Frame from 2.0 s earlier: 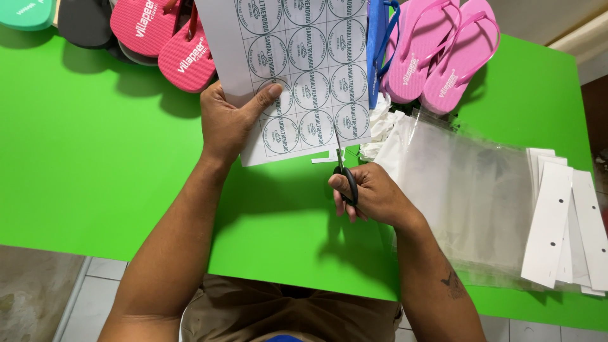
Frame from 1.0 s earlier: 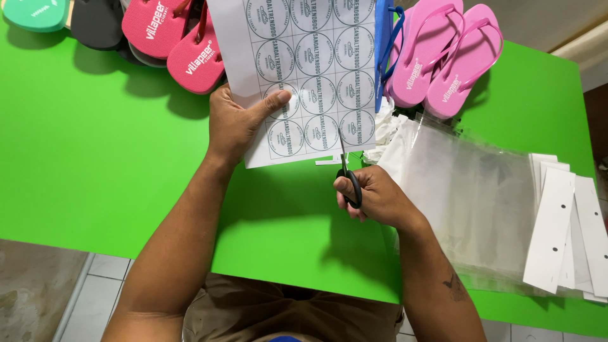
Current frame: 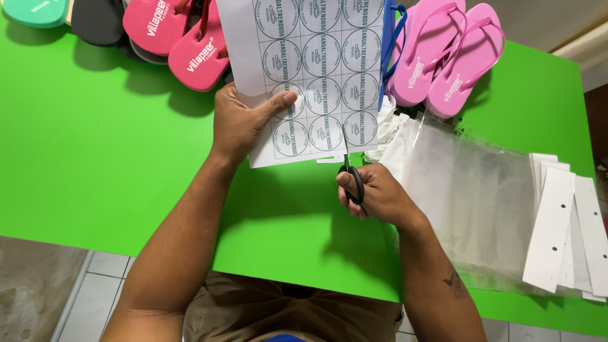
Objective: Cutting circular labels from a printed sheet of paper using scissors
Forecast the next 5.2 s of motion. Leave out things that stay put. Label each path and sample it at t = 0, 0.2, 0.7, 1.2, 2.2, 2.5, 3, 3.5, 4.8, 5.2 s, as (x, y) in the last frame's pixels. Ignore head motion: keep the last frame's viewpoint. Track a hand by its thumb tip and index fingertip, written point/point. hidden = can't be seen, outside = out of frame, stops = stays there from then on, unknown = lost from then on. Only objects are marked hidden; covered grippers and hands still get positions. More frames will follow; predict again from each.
white sheet of circular labels: (306, 71) (305, 70) (306, 69) (312, 75) (312, 75) (311, 74) (310, 74) (314, 78) stops
left hand: (302, 92)/(285, 87) (301, 92)/(285, 88) (300, 89)/(286, 86) (302, 98)/(286, 95) (301, 97)/(286, 93) (301, 96)/(286, 92) (300, 95)/(284, 93) (302, 99)/(287, 96) stops

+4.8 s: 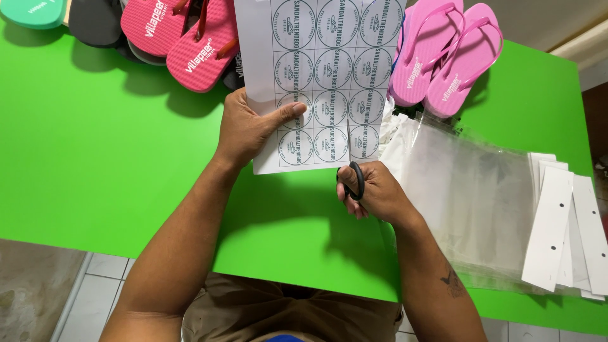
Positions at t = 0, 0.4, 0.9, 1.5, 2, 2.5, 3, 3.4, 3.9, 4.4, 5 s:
white sheet of circular labels: (318, 82) (318, 81) (318, 83) (317, 89) (324, 95) (327, 99) (326, 99) (329, 101) (328, 100) stops
left hand: (305, 101)/(290, 101) (305, 103)/(290, 101) (304, 105)/(291, 105) (304, 107)/(290, 102) (310, 114)/(296, 103) (314, 116)/(298, 110) (315, 115)/(299, 110) (316, 116)/(300, 109) (314, 115)/(299, 108) (312, 114)/(298, 106) (312, 111)/(296, 104)

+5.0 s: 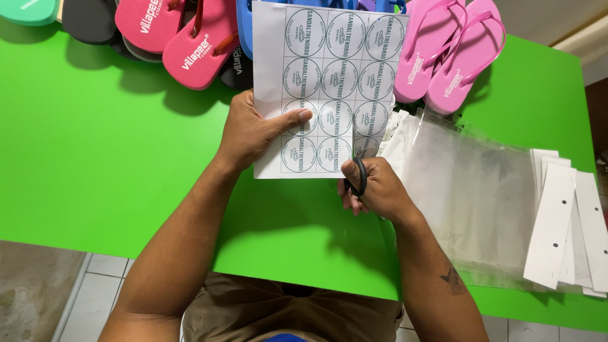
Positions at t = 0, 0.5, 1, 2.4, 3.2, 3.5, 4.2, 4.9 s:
white sheet of circular labels: (325, 96) (322, 97) (321, 97) (330, 104) (329, 103) (328, 102) (321, 111) (325, 118)
left hand: (310, 111)/(294, 106) (309, 114)/(293, 108) (309, 114)/(293, 109) (316, 122)/(301, 111) (315, 123)/(301, 112) (316, 120)/(300, 110) (311, 119)/(298, 110) (314, 126)/(304, 112)

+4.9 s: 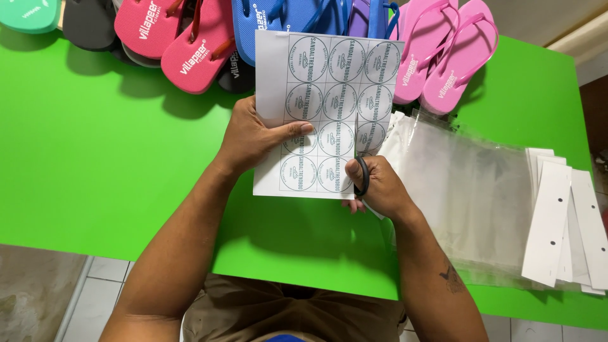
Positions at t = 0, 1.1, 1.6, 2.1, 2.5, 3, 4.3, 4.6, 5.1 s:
white sheet of circular labels: (322, 119) (321, 116) (321, 116) (323, 119) (326, 121) (324, 121) (317, 124) (322, 133) (323, 133)

